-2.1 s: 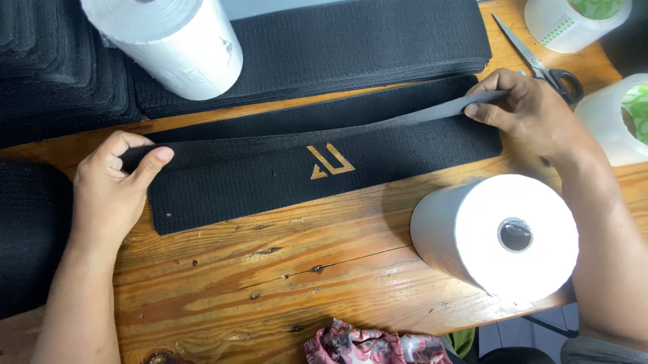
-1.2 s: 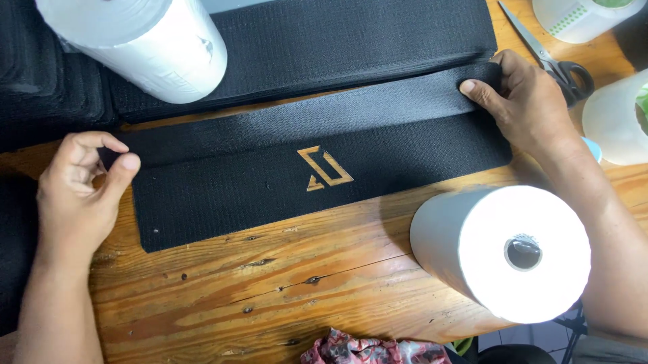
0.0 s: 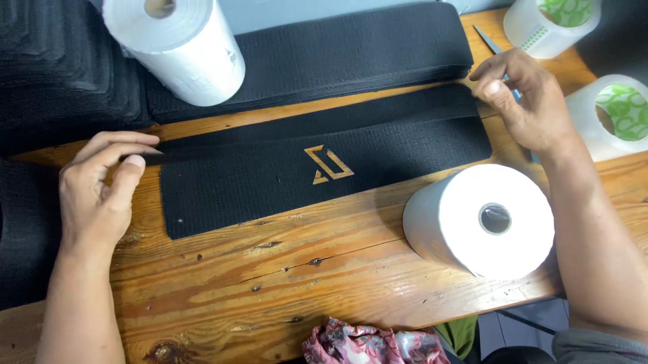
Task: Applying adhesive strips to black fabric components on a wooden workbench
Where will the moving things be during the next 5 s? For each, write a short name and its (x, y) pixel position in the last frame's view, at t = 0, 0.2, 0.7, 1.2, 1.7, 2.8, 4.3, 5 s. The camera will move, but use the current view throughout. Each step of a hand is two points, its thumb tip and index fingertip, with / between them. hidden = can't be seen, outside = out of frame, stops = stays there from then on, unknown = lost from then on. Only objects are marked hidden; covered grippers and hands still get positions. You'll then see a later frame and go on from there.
plain black fabric strip: (316, 136) (314, 134) (314, 134) (314, 134) (315, 134) (311, 104) outside (352, 33)
white wrapped roll: (180, 42) (180, 42) (180, 42) (180, 42) (180, 42) (180, 42) (147, 14) (129, 7)
left hand: (135, 161)/(157, 156) (146, 149)/(166, 161) (195, 194)/(172, 133) (192, 198)/(181, 146) (195, 200)/(180, 137) (172, 146)/(132, 97) (185, 29)/outside (170, 17)/outside
right hand: (487, 85)/(480, 91) (471, 90)/(469, 101) (451, 137)/(456, 78) (457, 154)/(448, 91) (463, 142)/(457, 99) (470, 95)/(464, 81) (575, 39)/(574, 21) (518, 21)/(507, 9)

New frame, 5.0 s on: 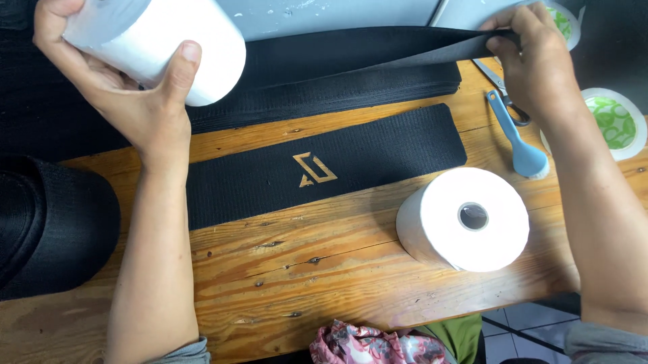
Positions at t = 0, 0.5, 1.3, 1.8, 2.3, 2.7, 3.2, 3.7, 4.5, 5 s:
plain black fabric strip: (344, 56) (312, 62) (311, 67) (306, 72) stops
white wrapped roll: (162, 40) (158, 44) (187, 46) (201, 52) (203, 61) (201, 61) (192, 58) (187, 57) (190, 63) (190, 63)
left hand: (191, 47)/(81, 8) (190, 46)/(81, 11) (220, 59)/(134, 25) (241, 66)/(166, 37) (243, 77)/(175, 47) (238, 78)/(171, 29) (204, 92)/(199, 47) (209, 71)/(193, 47) (215, 91)/(193, 33) (275, 152)/(270, 114)
right hand: (497, 42)/(486, 31) (445, 50)/(435, 31) (422, 82)/(421, 49) (405, 83)/(410, 58) (405, 85)/(411, 58) (407, 84)/(411, 58) (405, 85)/(411, 59) (393, 90)/(407, 45) (431, 133)/(394, 104) (473, 306)/(443, 201)

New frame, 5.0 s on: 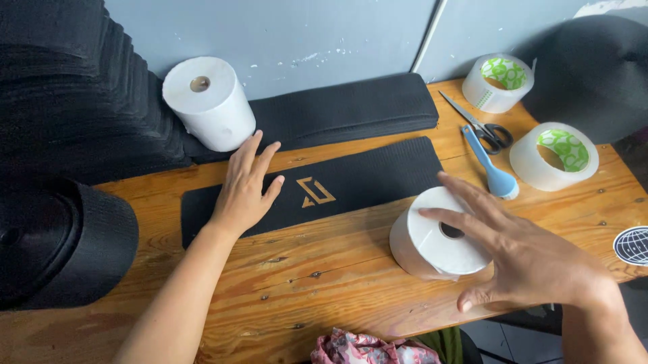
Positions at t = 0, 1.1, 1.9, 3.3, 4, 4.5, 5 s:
white wrapped roll: (440, 234) (396, 75) (403, 75) stops
black velcro roll: (59, 243) (59, 243) (59, 243) (60, 223) (71, 230) (78, 226) (88, 225)
left hand: (280, 177)/(277, 145) (281, 174)/(276, 143) (267, 176)/(266, 164) (153, 192)/(128, 145) (197, 196)/(220, 147) (235, 199)/(266, 163) (302, 202)/(281, 199)
right hand: (460, 312)/(426, 215) (383, 93)/(404, 54) (349, 192)/(345, 166) (352, 195)/(345, 164) (351, 194)/(345, 165) (351, 193)/(345, 164) (353, 191)/(352, 153)

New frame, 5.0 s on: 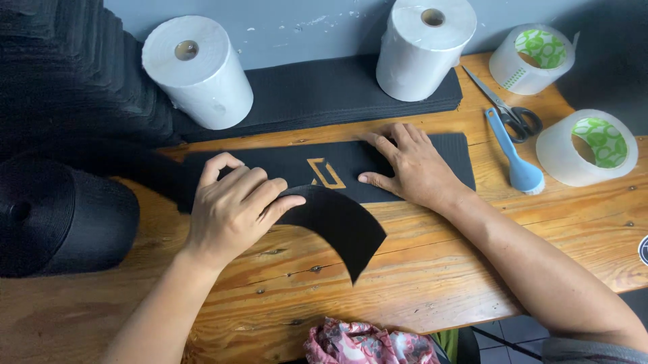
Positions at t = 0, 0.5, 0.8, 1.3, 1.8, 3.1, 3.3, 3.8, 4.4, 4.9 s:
black strip with logo cutout: (328, 170) (341, 168) (348, 139) (329, 188) (318, 168) (317, 180) (313, 186) (306, 146) (296, 160) (275, 178)
black velcro roll: (59, 216) (79, 214) (89, 210) (91, 215) (84, 216) (59, 220) (59, 220) (62, 218) (55, 217) (55, 217)
left hand: (304, 194)/(280, 190) (319, 206)/(304, 196) (315, 203)/(302, 191) (314, 195)/(287, 189) (296, 181)/(275, 184) (294, 189)/(292, 180) (296, 193)/(291, 183) (289, 197)/(280, 192) (313, 211)/(302, 210) (311, 213)/(307, 209)
right hand: (360, 178)/(360, 134) (382, 152)/(384, 141) (414, 135)/(415, 129) (365, 179)/(369, 167) (340, 246)/(340, 205) (377, 223)/(366, 201) (407, 153)/(414, 118) (430, 137)/(427, 121) (430, 137)/(413, 132) (392, 180)/(377, 178)

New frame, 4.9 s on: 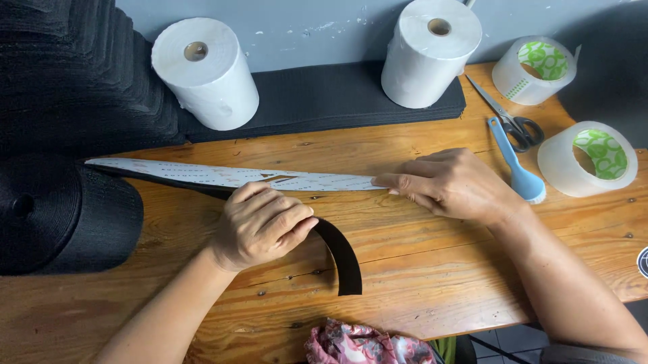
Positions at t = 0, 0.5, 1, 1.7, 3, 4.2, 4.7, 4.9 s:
black strip with logo cutout: (279, 181) (280, 182) (318, 207) (319, 199) stops
black velcro roll: (63, 214) (61, 215) (69, 212) (70, 209) (65, 211) (73, 212) (83, 209) (84, 208)
left hand: (316, 217)/(311, 213) (318, 212)/(314, 204) (313, 213)/(311, 210) (314, 207)/(310, 202) stops
right hand: (396, 186)/(381, 184) (399, 197)/(392, 195) (436, 138)/(380, 174) (410, 141)/(391, 176) stops

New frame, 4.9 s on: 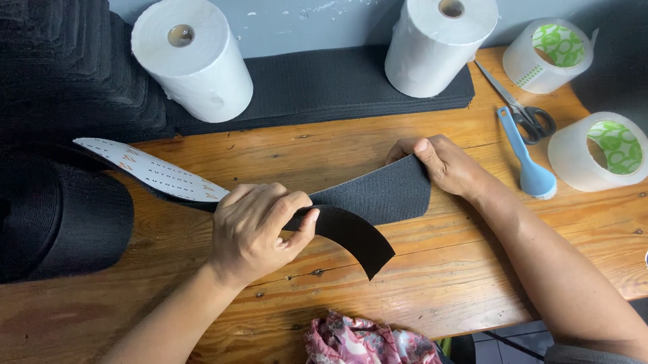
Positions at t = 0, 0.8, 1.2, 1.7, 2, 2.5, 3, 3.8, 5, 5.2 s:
black strip with logo cutout: (319, 199) (318, 199) (320, 201) (315, 198) (316, 192) (317, 191) (317, 190) (312, 197) (271, 188) (264, 191)
black velcro roll: (56, 218) (64, 217) (39, 218) (29, 215) (32, 216) (41, 221) (30, 219) (33, 216) (35, 213) (38, 212)
left hand: (314, 208)/(309, 201) (314, 210)/(309, 203) (313, 210)/(309, 205) (306, 206)/(304, 203) (308, 201)/(308, 198) (313, 199)/(312, 197) (313, 194)/(306, 196) (310, 201)/(307, 202) (307, 208)/(305, 206) (322, 214)/(314, 215)
right hand: (414, 135)/(389, 167) (416, 132)/(389, 166) (395, 127)/(387, 125) (372, 120)/(368, 109) (374, 113)/(376, 97) (373, 110)/(377, 101) (388, 206)/(388, 173) (404, 180)/(425, 142) (403, 225)/(383, 218) (384, 293)/(374, 223)

